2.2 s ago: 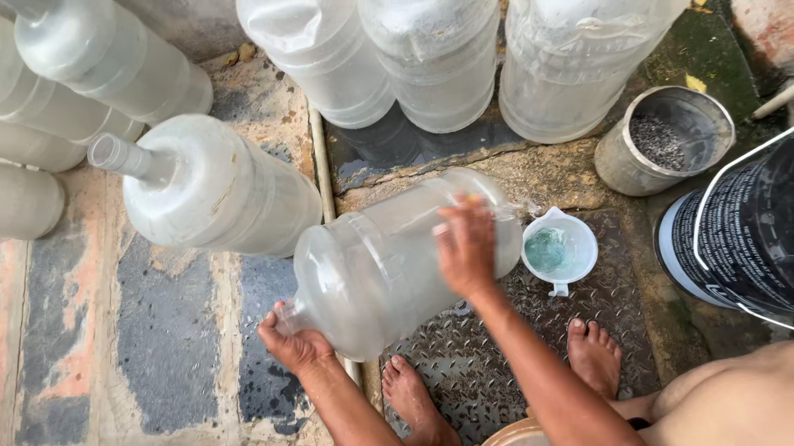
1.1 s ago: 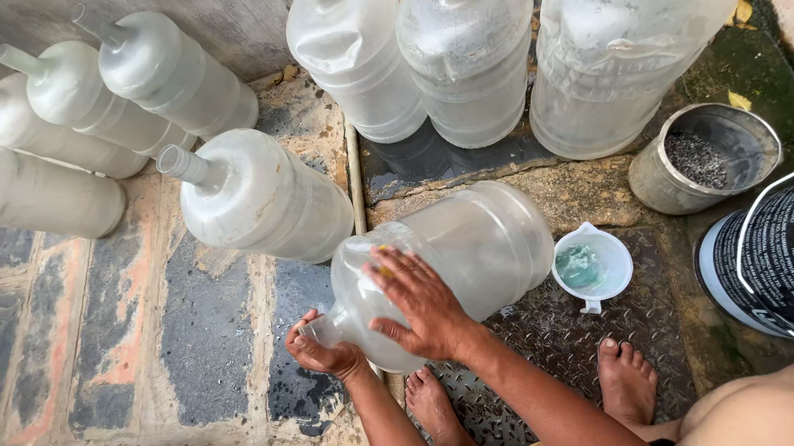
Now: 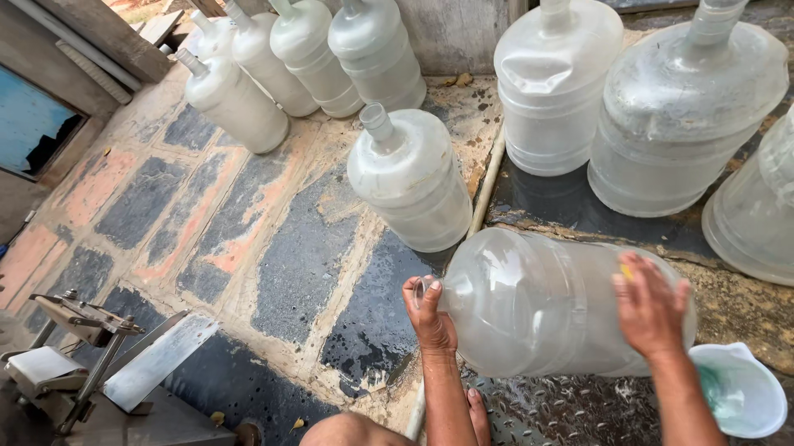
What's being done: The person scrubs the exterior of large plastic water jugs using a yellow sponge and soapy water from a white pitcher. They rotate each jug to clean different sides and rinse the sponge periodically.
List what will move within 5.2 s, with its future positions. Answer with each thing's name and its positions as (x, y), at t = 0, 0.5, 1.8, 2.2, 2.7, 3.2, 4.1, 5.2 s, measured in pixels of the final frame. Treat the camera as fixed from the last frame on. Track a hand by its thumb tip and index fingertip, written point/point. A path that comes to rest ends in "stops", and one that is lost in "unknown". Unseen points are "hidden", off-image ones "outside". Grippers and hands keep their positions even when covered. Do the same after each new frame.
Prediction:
large clear plastic water jug: (558, 304) (561, 300) (604, 266) (621, 271) (616, 277) (584, 261) (571, 252) (559, 262)
yellow sponge: (628, 268) (605, 264) hidden outside outside hidden hidden hidden
white plastic pitcher: (737, 390) (737, 390) outside outside outside outside outside outside
left hand: (435, 287)/(419, 280) (439, 277)/(422, 270) (713, 269)/(673, 221) outside/(759, 190) (750, 241)/(728, 205) (662, 233)/(639, 206) outside (611, 209)/(584, 172)
right hand: (614, 278)/(618, 257) (610, 294)/(593, 269) outside outside outside outside outside outside

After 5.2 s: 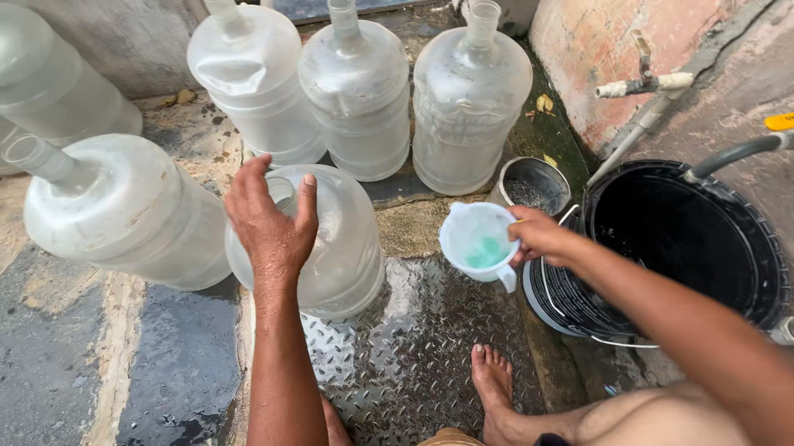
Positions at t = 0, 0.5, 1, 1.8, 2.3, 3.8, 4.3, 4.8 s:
large clear plastic water jug: (310, 242) (320, 243) (326, 235) (336, 236) (330, 263) (318, 273) (343, 249) (350, 245)
yellow sponge: hidden hidden (424, 229) (362, 214) (364, 211) (337, 219) (357, 197) (391, 191)
white plastic pitcher: (480, 240) (462, 273) stops
left hand: (307, 178)/(268, 153) (322, 205)/(294, 188) (325, 200)/(281, 181) (343, 199)/(310, 186) (287, 256)/(255, 232) (212, 260)/(191, 264) (354, 209)/(318, 199) (335, 252)/(314, 216)
right hand: (508, 236)/(494, 219) (488, 253)/(497, 246) (426, 207)/(424, 209) (348, 264)/(353, 223) (368, 245)/(374, 209) (354, 248)/(344, 227) (348, 240)/(355, 205) (391, 215)/(389, 186)

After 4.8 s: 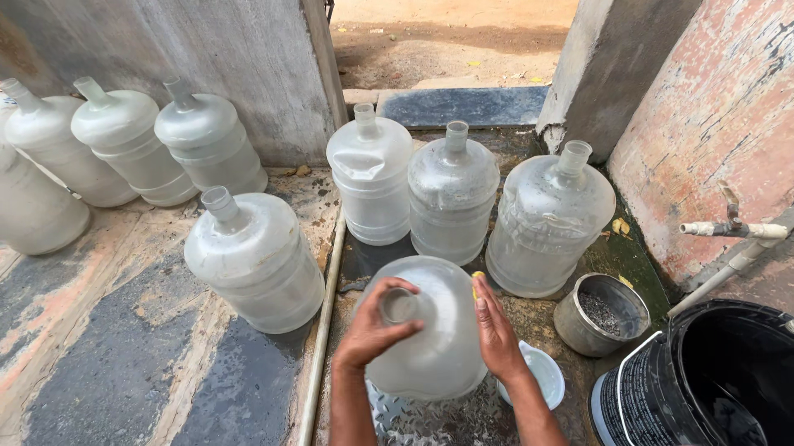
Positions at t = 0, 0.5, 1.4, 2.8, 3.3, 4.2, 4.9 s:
large clear plastic water jug: (424, 326) (387, 347) (379, 357) (410, 342) (413, 341) (416, 348) (428, 349)
yellow sponge: (476, 284) (412, 298) (402, 307) (395, 341) (396, 349) hidden (450, 313)
left hand: (422, 328)/(410, 292) (308, 317)/(287, 314) (278, 326)/(262, 330) (407, 366)/(397, 337) (399, 373)/(393, 347) (375, 342)/(372, 326) (382, 377)/(366, 354)
right hand: (475, 305)/(474, 279) (420, 336)/(417, 304) (412, 344)/(414, 312) (477, 333)/(484, 322) (574, 390)/(581, 380) (388, 348)/(386, 324) (440, 319)/(451, 295)

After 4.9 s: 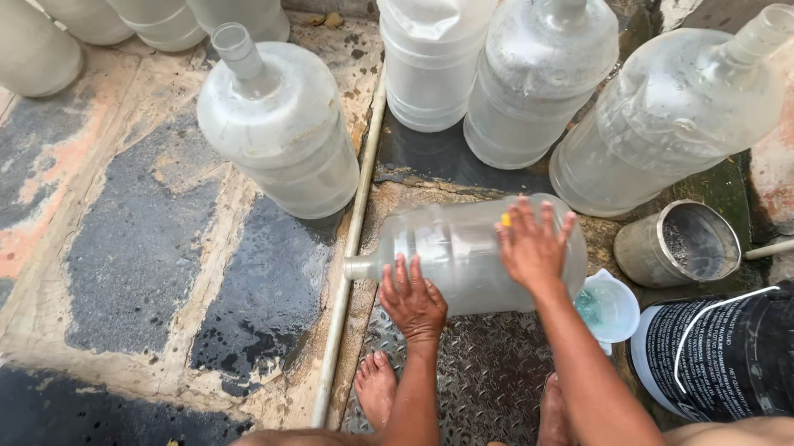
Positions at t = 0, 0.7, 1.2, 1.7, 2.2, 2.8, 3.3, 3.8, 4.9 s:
large clear plastic water jug: (478, 256) (459, 259) (460, 260) (458, 263) (467, 263) (468, 260) (471, 256) (476, 254) (453, 269)
yellow sponge: (506, 221) (426, 228) (413, 243) (625, 280) (585, 291) (556, 211) (552, 206) (428, 226) hidden
left hand: (423, 278)/(407, 253) (403, 258)/(376, 248) (409, 265)/(380, 255) (437, 257)/(418, 237) (463, 292)/(441, 267) (479, 297)/(448, 277) (492, 295)/(454, 271) (486, 301)/(449, 261) (343, 233)/(334, 231)
right hand: (495, 226)/(510, 199) (413, 259)/(422, 219) (412, 271)/(418, 232) (620, 272)/(623, 273) (602, 272)/(597, 270) (510, 230)/(541, 206) (519, 227)/(538, 198) (425, 266)/(427, 229) (585, 304)/(593, 298)

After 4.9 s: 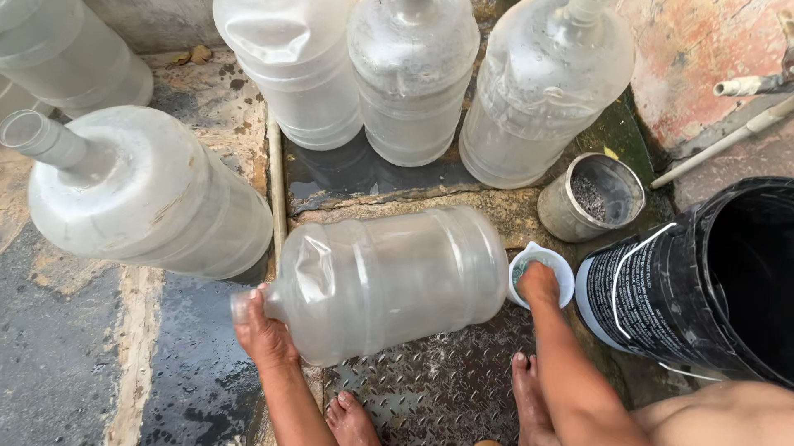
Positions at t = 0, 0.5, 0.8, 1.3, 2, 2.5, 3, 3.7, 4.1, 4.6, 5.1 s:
large clear plastic water jug: (387, 285) (361, 297) (353, 308) (361, 307) (375, 295) (416, 252) (346, 303) (349, 322) (380, 290) (400, 272) (399, 269)
yellow sponge: hidden (392, 245) (441, 226) (419, 222) (382, 217) (418, 226) (448, 234) (321, 274) (379, 242) (450, 201) (423, 185)
left hand: (257, 287)/(250, 286) (223, 312)/(207, 306) (225, 334)/(203, 322) (227, 334)/(202, 320) (257, 280)/(236, 274) (452, 211)/(420, 182) (226, 317)/(197, 315) (190, 349)/(168, 345) (355, 276)/(318, 256) (427, 247)/(385, 220) (435, 241)/(392, 214)
right hand: (523, 275)/(529, 267) (382, 288)/(366, 253) (417, 241)/(413, 221) (425, 234)/(428, 214) (400, 245)/(392, 218) (422, 294)/(435, 248) (423, 253)/(425, 226) (344, 319)/(327, 293) (525, 272)/(523, 270) (459, 235)/(455, 199) (427, 240)/(423, 196)

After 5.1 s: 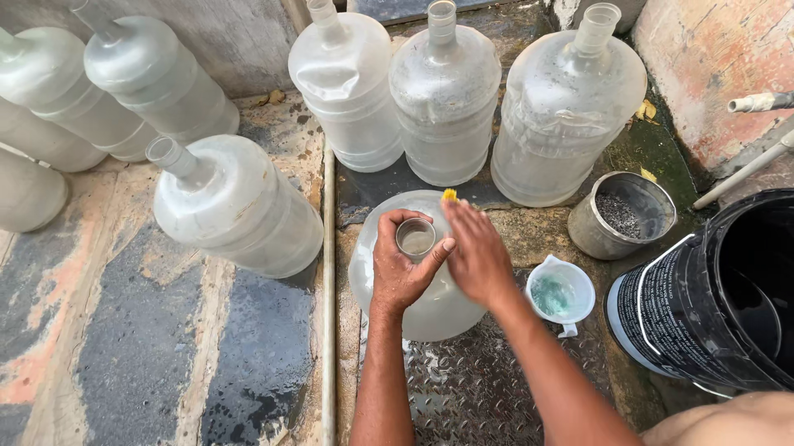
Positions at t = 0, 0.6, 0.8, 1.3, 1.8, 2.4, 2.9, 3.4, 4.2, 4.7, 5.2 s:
large clear plastic water jug: (422, 264) (429, 285) (399, 299) (386, 312) (384, 325) (437, 278) (438, 269) (434, 273) (433, 276) (406, 302) (387, 320)
yellow sponge: (449, 197) (464, 202) (450, 244) (448, 253) (456, 254) (457, 244) (459, 233) (461, 250) (465, 277) (441, 260) (392, 293)
left hand: (453, 241)/(418, 218) (426, 294)/(413, 256) (326, 283)/(295, 282) (289, 317)/(265, 311) (272, 319)/(254, 317) (460, 269)/(424, 243) (465, 250)/(430, 226) (447, 239)/(432, 223) (450, 236)/(438, 221) (348, 294)/(318, 266) (270, 313)/(248, 311)
right hand: (452, 245)/(449, 207) (473, 234)/(463, 211) (464, 266)/(459, 240) (444, 279)/(449, 252) (445, 272)/(441, 255) (542, 294)/(544, 288) (454, 277)/(454, 247) (449, 206)/(448, 203) (466, 292)/(465, 255) (456, 263)/(442, 236) (398, 305)/(393, 272)

